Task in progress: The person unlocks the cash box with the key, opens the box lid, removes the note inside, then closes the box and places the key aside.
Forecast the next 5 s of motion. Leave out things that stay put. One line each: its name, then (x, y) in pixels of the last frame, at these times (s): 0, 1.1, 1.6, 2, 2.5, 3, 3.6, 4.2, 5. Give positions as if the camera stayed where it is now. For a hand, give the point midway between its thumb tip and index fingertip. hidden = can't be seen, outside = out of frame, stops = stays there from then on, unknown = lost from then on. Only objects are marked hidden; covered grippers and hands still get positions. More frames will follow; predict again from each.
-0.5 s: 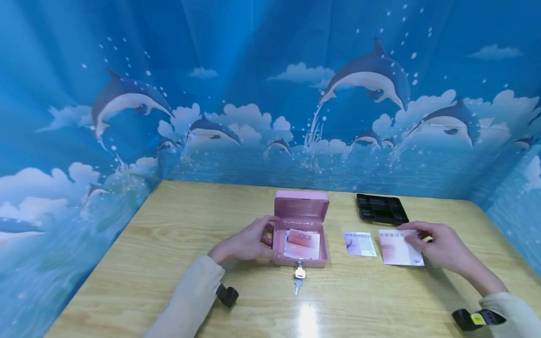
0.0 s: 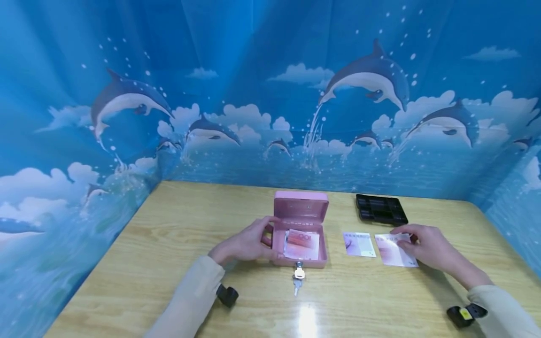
right hand: (394, 239) (397, 239) (376, 231) (349, 234) (324, 240) (306, 240) stops

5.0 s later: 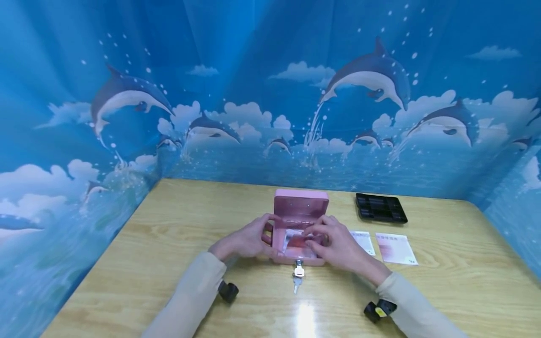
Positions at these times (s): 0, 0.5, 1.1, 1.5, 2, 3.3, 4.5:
red 100 banknote: (302, 243) (303, 243) (312, 237) (331, 233) (354, 237) (414, 244) (442, 250)
right hand: (304, 241) (306, 239) (317, 227) (336, 222) (358, 224) (418, 227) (441, 236)

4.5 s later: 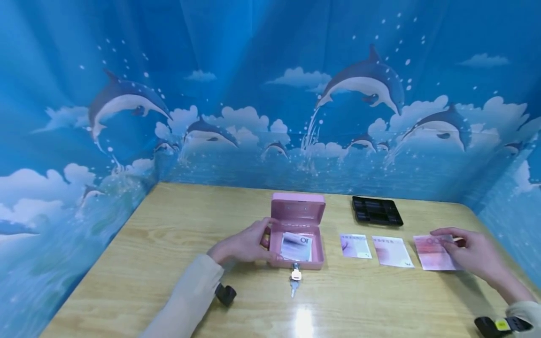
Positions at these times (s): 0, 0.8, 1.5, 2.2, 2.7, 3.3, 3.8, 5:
right hand: (436, 238) (433, 243) (433, 242) (406, 225) (388, 226) (368, 233) (349, 233) (305, 238)

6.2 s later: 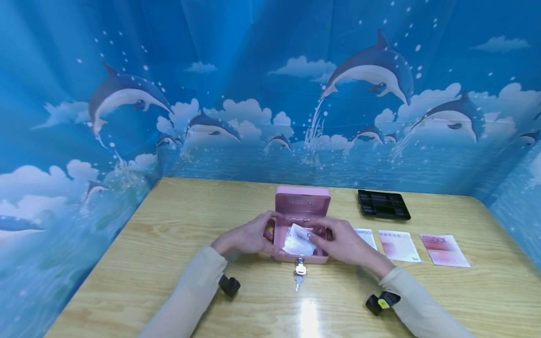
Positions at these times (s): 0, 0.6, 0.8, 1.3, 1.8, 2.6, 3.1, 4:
blue-grey 10 banknote: (300, 240) (301, 239) (302, 239) (304, 239) (316, 232) (341, 239) (355, 256) (368, 279)
right hand: (305, 234) (307, 233) (307, 235) (308, 234) (323, 225) (348, 230) (359, 244) (366, 268)

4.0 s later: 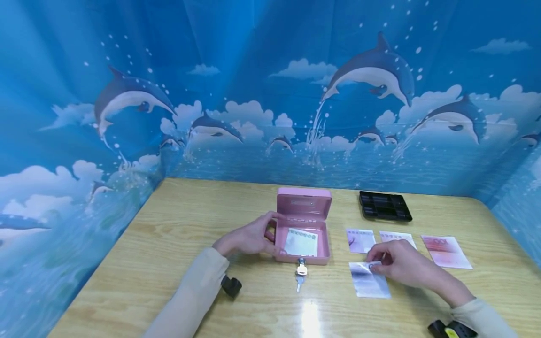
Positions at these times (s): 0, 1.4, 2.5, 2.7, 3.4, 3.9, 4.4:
right hand: (367, 269) (351, 248) (318, 237) (311, 236) (305, 238) (311, 237) (311, 232)

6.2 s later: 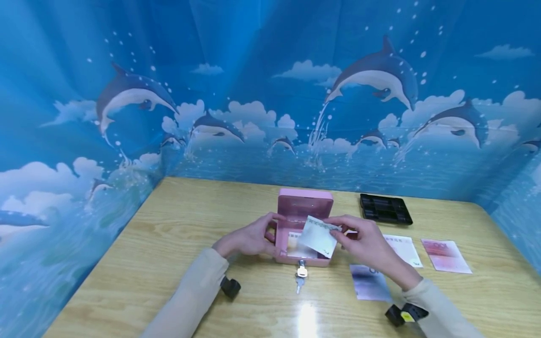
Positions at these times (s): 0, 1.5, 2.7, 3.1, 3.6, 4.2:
pale green banknote: (320, 237) (358, 248) (399, 266) (411, 276) (414, 287) (414, 288)
right hand: (327, 228) (366, 238) (405, 253) (415, 263) (413, 273) (413, 276)

